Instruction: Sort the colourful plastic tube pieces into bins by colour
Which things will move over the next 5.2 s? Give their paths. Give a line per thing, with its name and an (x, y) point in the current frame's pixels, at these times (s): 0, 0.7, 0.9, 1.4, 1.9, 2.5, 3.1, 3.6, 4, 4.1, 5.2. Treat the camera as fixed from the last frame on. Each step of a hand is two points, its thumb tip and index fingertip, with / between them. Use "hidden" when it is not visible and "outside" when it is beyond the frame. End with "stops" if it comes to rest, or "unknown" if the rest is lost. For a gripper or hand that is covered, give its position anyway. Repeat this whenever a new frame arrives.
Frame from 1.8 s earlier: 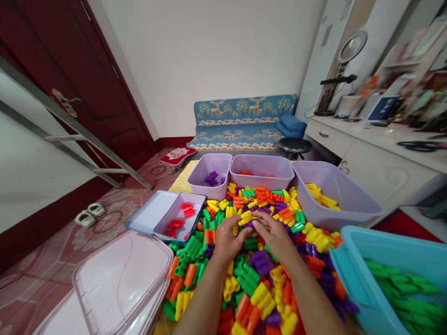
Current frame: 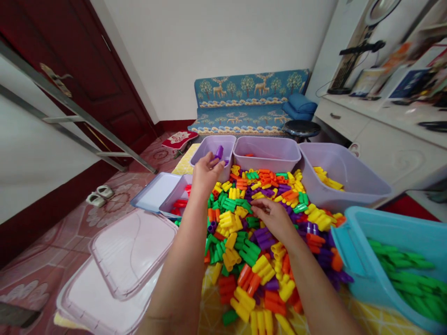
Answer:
yellow tube piece: hidden (259, 200) (261, 202) (269, 206) (350, 187) (350, 187) hidden hidden hidden hidden hidden
green tube piece: hidden hidden hidden hidden hidden (252, 220) (251, 218) (366, 191) (430, 290) hidden hidden
orange tube piece: hidden hidden hidden hidden hidden hidden hidden (247, 213) (247, 213) (247, 213) (240, 198)
left hand: (226, 163)/(218, 154) (246, 203)/(249, 196) (243, 198)/(243, 193) (241, 198)/(240, 191) (241, 196)/(240, 190) (242, 199)/(240, 194) (241, 198)/(244, 197) (242, 199)/(244, 198) (243, 199)/(245, 198) (243, 200)/(245, 198) (243, 204)/(243, 192)
right hand: (253, 208)/(250, 205) (257, 215)/(253, 201) (255, 214)/(254, 198) (264, 210)/(262, 198) (299, 187)/(298, 183) (250, 210)/(248, 200) (252, 224)/(251, 218) (357, 195)/(360, 184) (424, 222)/(419, 189) (349, 194)/(352, 177) (252, 213)/(247, 194)

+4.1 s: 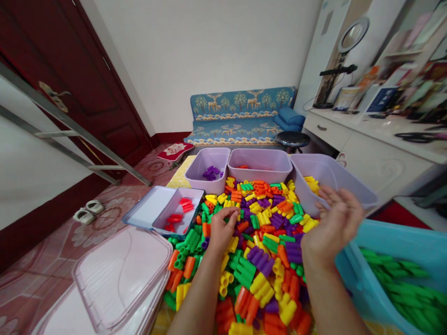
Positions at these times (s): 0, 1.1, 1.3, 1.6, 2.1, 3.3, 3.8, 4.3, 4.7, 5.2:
orange tube piece: (242, 226) (236, 211) (231, 211) (232, 209) (231, 208) hidden hidden hidden hidden hidden
orange tube piece: hidden (260, 189) (260, 189) (260, 189) (245, 227) (255, 150) hidden hidden hidden hidden
yellow tube piece: hidden hidden hidden hidden (232, 244) (232, 244) (232, 247) (240, 231) (321, 191) (320, 190)
left hand: (238, 213)/(240, 211) (238, 218)/(238, 205) (236, 212)/(235, 207) (236, 211)/(235, 207) (232, 208)/(231, 203) (230, 207)/(235, 207) (226, 206)/(233, 206) (227, 207)/(234, 207) stops
right hand: (336, 207)/(338, 189) (247, 226)/(242, 207) (256, 214)/(250, 202) (262, 198)/(260, 182) (244, 233)/(238, 221) (275, 189)/(275, 180) (235, 268)/(229, 244) (241, 225)/(246, 236) (312, 197)/(315, 196) (321, 192)/(319, 192)

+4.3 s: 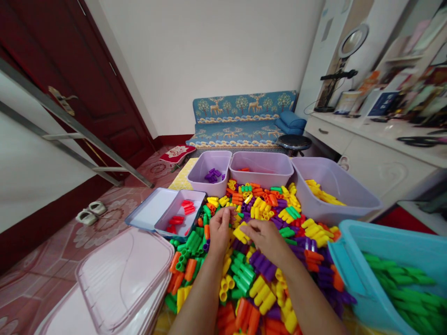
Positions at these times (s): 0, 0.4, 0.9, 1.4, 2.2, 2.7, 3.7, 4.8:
yellow tube piece: (242, 234) (323, 195) (322, 193) hidden hidden hidden hidden hidden
orange tube piece: hidden hidden hidden hidden (247, 214) (248, 216) (271, 172) (271, 172)
left hand: (229, 209)/(236, 210) (231, 210)/(237, 211) (231, 210)/(237, 211) (233, 211)/(237, 212) (247, 220)/(247, 210) (247, 221)/(245, 207) (234, 216)/(239, 209) (242, 220)/(241, 212)
right hand: (243, 227)/(248, 239) (314, 200)/(317, 199) (322, 195)/(320, 196) (264, 225)/(265, 221) (250, 217)/(252, 210) (251, 220)/(252, 216) (270, 209)/(268, 192) (262, 217)/(271, 203)

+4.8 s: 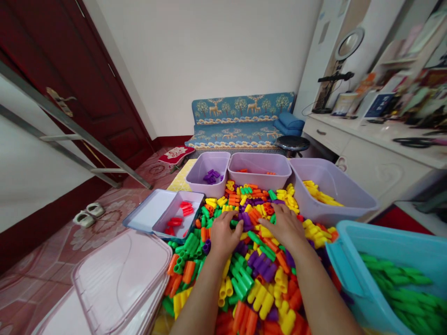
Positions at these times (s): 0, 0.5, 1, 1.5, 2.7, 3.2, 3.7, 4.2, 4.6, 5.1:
yellow tube piece: hidden (233, 208) (236, 218) (246, 214) hidden hidden hidden hidden hidden hidden
left hand: (240, 221)/(239, 213) (239, 219)/(233, 203) (228, 212)/(234, 211) (243, 223)/(241, 220) (231, 214)/(235, 219) (228, 213)/(234, 218) (223, 211)/(230, 217) (232, 214)/(242, 217) (240, 220)/(244, 220) (237, 217)/(242, 221)
right hand: (260, 218)/(270, 204) (243, 231)/(239, 205) (243, 226)/(242, 211) (248, 220)/(252, 216) (269, 215)/(264, 202) (257, 216)/(253, 214) (255, 234)/(255, 220) (253, 236)/(246, 213) (246, 234)/(243, 214) (275, 215)/(265, 209)

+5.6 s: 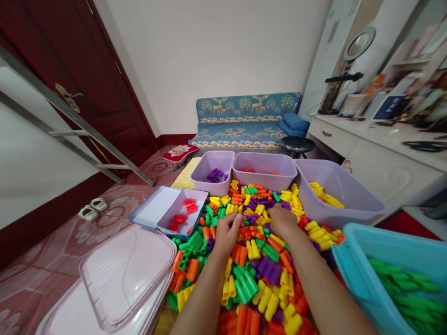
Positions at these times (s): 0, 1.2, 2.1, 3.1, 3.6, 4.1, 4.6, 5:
red tube piece: hidden hidden (252, 229) (249, 220) (247, 223) (189, 204) (185, 210) (182, 216)
red tube piece: hidden hidden (262, 224) (261, 216) (264, 215) (268, 214) (269, 214) (257, 221)
left hand: (241, 215)/(247, 220) (240, 214)/(246, 219) (248, 220)/(250, 219) (253, 225)/(250, 217) (252, 225)/(251, 220) (187, 204)/(191, 203) (179, 205)/(193, 194) (258, 227)/(255, 211)
right hand: (275, 218)/(268, 217) (270, 219)/(268, 221) (262, 227)/(261, 219) (259, 222)/(256, 210) (264, 218)/(264, 211) (268, 215)/(270, 209) (268, 215)/(269, 209) (259, 224)/(258, 214)

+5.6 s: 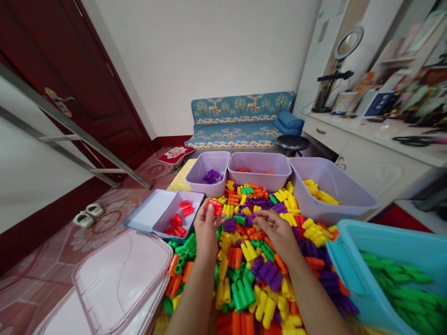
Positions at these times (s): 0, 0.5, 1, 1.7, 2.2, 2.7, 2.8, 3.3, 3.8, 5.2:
red tube piece: (215, 207) (194, 215) (171, 223) stops
yellow tube piece: hidden hidden hidden hidden hidden (254, 220) (251, 221) (250, 222) (251, 226) (325, 194)
left hand: (214, 205)/(213, 200) (179, 209)/(191, 197) (238, 221)/(239, 211) (245, 224)/(244, 212) (244, 224)/(242, 210) (243, 226)/(243, 211) (243, 226)/(244, 211) (239, 222)/(243, 215) (243, 223)/(246, 221) (240, 222)/(244, 219)
right hand: (258, 219)/(255, 214) (259, 218)/(255, 215) (271, 221)/(271, 212) (277, 211)/(280, 199) (265, 214)/(267, 203) (255, 226)/(251, 212) (255, 227)/(248, 215) (256, 219)/(250, 213) (255, 225)/(252, 221) (265, 220)/(267, 218)

